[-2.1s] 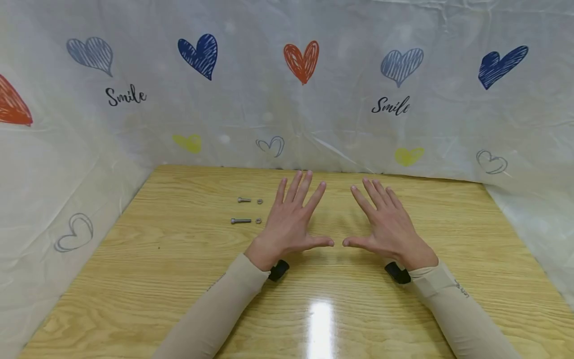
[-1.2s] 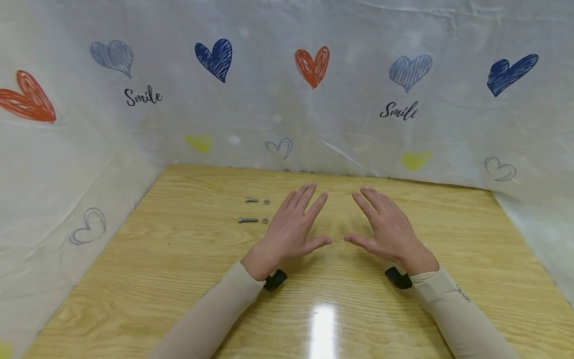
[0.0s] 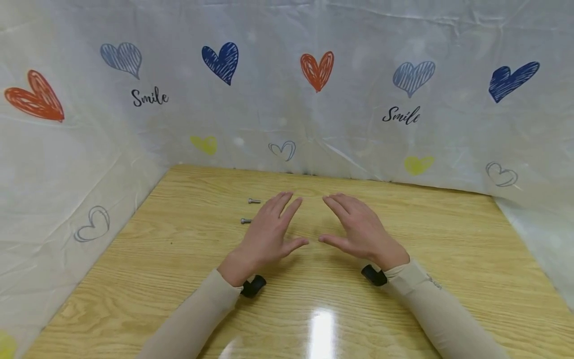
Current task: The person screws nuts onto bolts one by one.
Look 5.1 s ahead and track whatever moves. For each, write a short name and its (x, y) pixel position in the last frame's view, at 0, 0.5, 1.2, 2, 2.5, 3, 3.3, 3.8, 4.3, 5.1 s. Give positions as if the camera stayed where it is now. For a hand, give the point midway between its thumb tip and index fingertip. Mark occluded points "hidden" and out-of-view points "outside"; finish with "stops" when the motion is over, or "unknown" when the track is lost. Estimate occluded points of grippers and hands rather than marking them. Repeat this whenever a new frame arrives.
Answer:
left hand: (287, 218) (274, 217) (260, 218) (251, 216) (244, 217) (239, 219) (237, 219) (237, 218) (236, 219) (232, 223)
right hand: (305, 217) (291, 216) (277, 215) (263, 215) (258, 216) (254, 217) (252, 217) (249, 218) (249, 222) (249, 224)

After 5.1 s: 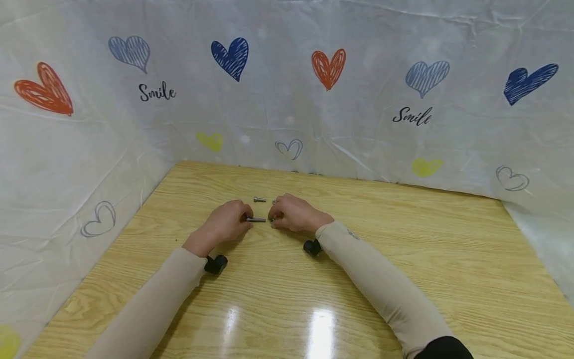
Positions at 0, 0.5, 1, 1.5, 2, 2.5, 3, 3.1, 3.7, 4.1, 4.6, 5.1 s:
long silver bolt: (256, 220) (255, 221) (256, 218) (265, 215) (273, 213) (282, 214) (291, 216) (292, 216) (298, 215) (301, 215) stops
silver hex nut: (273, 220) (272, 221) (273, 218) (281, 215) (290, 214) (300, 213) (309, 214) (310, 214) stops
left hand: (237, 221) (235, 222) (237, 220) (244, 215) (253, 213) (262, 214) (269, 214) (271, 214) (277, 213) stops
right hand: (254, 222) (255, 222) (257, 220) (264, 215) (274, 213) (283, 212) (292, 213) stops

